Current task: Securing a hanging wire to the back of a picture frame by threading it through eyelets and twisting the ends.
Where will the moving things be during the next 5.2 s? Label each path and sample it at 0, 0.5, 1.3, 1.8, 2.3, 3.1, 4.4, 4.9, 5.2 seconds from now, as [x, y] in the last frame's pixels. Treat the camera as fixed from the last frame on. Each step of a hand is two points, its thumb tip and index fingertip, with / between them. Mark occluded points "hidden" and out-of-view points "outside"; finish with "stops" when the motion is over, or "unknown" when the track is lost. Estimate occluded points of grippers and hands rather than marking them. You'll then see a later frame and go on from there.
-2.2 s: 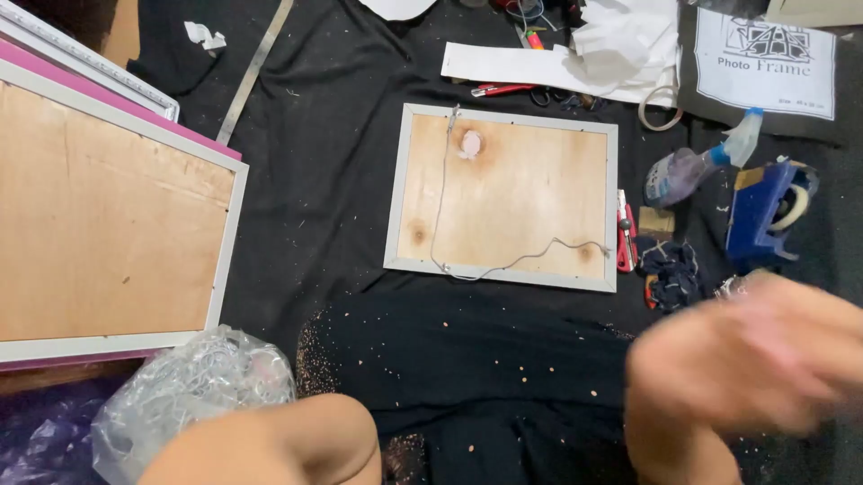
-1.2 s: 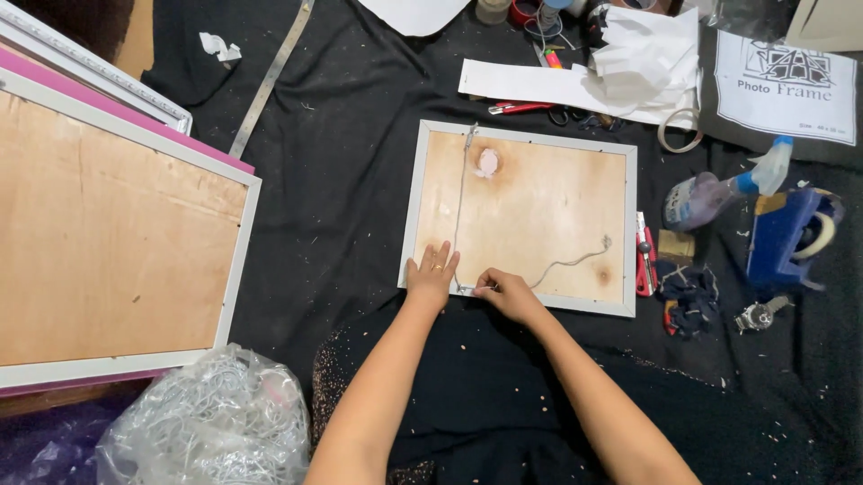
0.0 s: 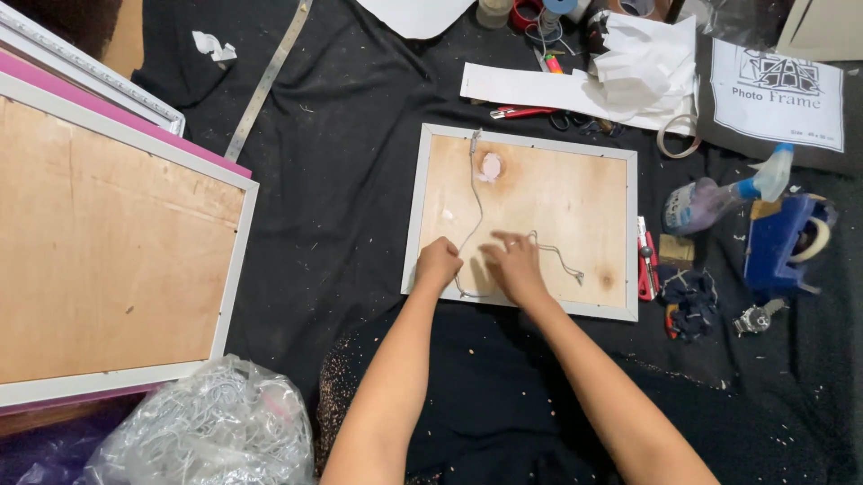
gray hanging wire: [461, 280] [460, 279] [464, 261] [464, 256] [459, 256] stops
right hand: [491, 262]/[484, 247] [470, 301]/[477, 298] [459, 253]/[467, 244] [462, 247]/[470, 243] [464, 252]/[469, 251] [454, 267]/[452, 265] [449, 271]/[454, 268] [466, 265]/[464, 268] [502, 253]/[492, 270]

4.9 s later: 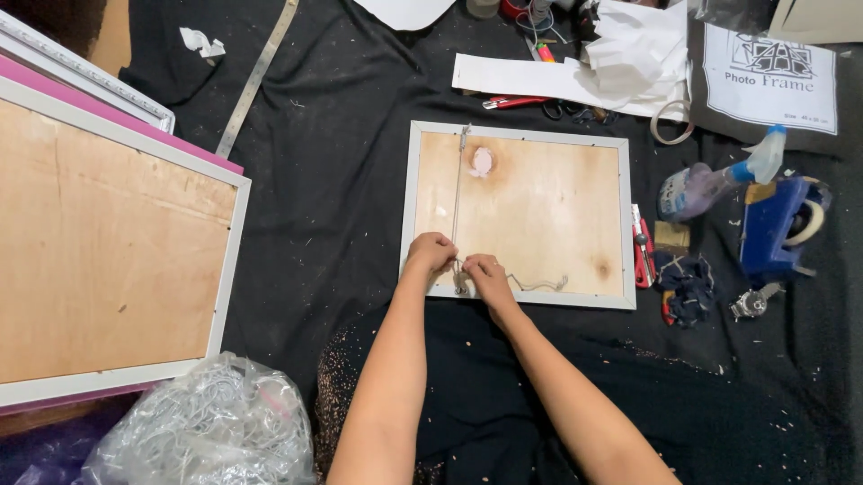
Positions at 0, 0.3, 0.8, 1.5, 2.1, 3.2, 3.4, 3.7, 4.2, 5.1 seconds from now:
right hand: [464, 263]/[462, 266] [500, 250]/[491, 267] [485, 258]/[488, 241] [459, 250]/[461, 249] [455, 253]/[459, 255] [451, 260]/[456, 263] [455, 259]/[462, 263] [470, 247]/[469, 253] [533, 238]/[531, 248] [454, 252]/[461, 249]

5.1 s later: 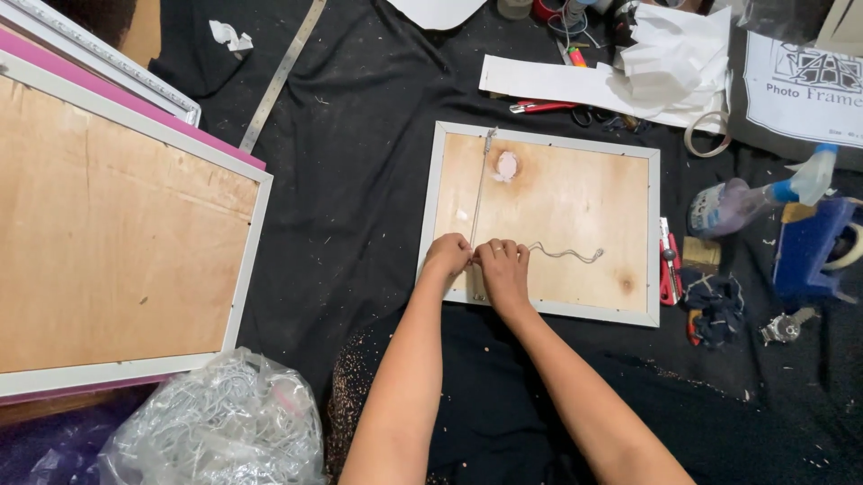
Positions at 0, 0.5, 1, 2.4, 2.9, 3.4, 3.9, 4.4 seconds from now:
right hand: [473, 261]/[481, 258] [471, 259]/[481, 260] [468, 260]/[468, 262] [511, 255]/[507, 266] [569, 245]/[577, 247] [478, 266]/[480, 263] [476, 262]/[480, 264] [467, 270]/[471, 271]

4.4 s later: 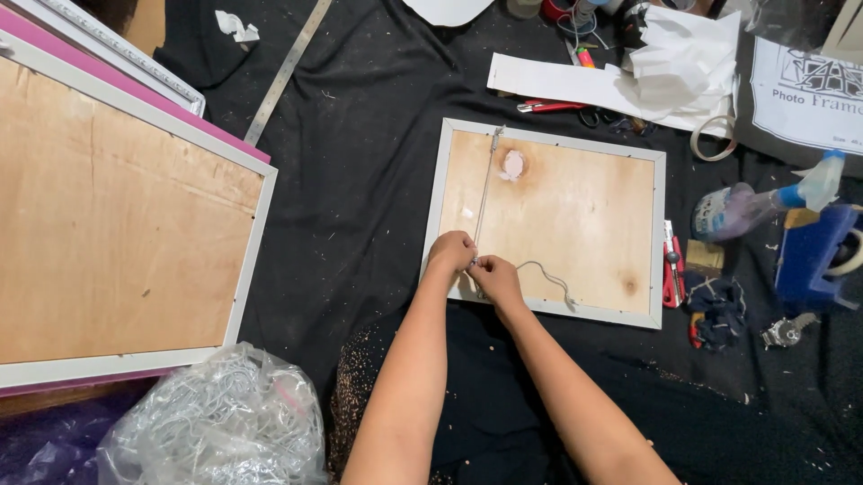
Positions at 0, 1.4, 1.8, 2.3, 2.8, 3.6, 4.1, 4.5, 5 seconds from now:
right hand: [467, 270]/[471, 270] [556, 256]/[561, 257] [479, 267]/[482, 263] [477, 261]/[477, 262] [466, 272]/[473, 272] [480, 267]/[480, 272] [552, 262]/[557, 271] [484, 271]/[487, 266] [477, 266]/[481, 267]

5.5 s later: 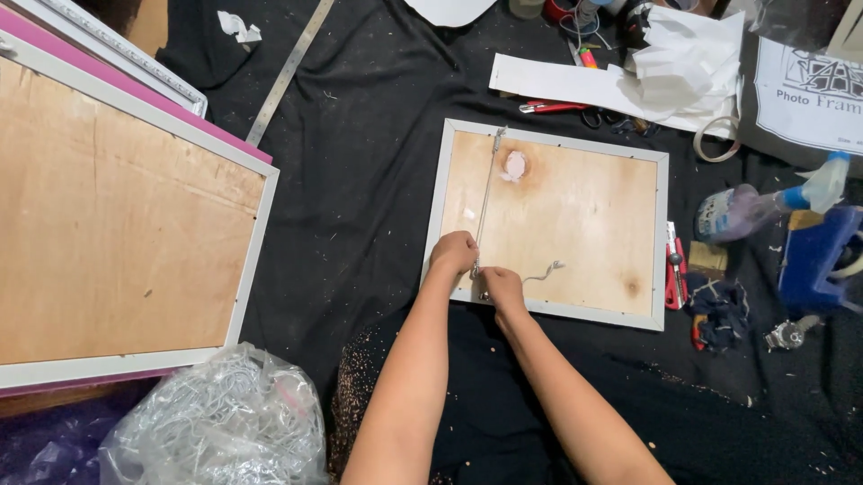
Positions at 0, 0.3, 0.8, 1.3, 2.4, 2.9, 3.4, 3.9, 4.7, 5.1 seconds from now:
right hand: [482, 272]/[480, 275] [468, 279]/[475, 280] [478, 272]/[482, 278] [528, 266]/[530, 280] [477, 268]/[480, 270] [470, 279]/[473, 277] [482, 276]/[486, 280] [493, 272]/[488, 277] [482, 272]/[484, 268] [478, 268]/[483, 270]

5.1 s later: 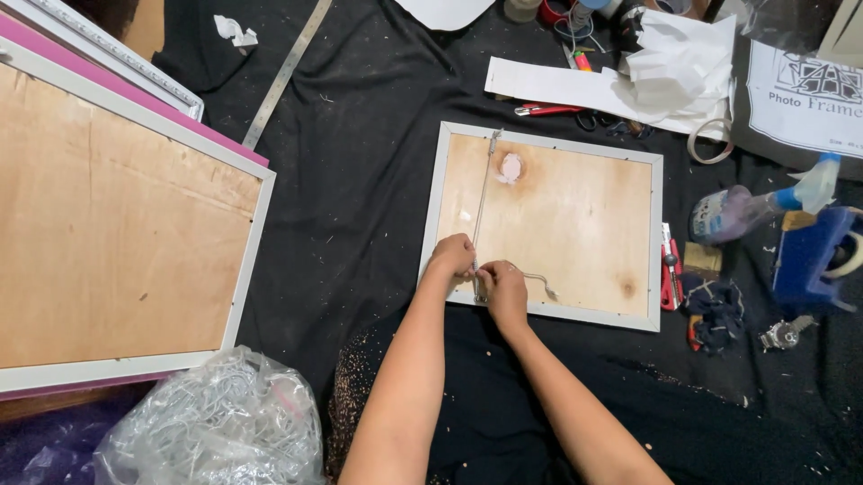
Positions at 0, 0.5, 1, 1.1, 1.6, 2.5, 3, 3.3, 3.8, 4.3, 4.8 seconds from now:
right hand: [477, 271]/[482, 273] [472, 272]/[473, 274] [479, 279]/[480, 278] [479, 280]/[481, 278] [469, 281]/[472, 282] [468, 282]/[472, 284] [478, 282]/[487, 279] [480, 280]/[487, 283] [481, 270]/[483, 273] [554, 268]/[555, 273] [481, 271]/[481, 275]

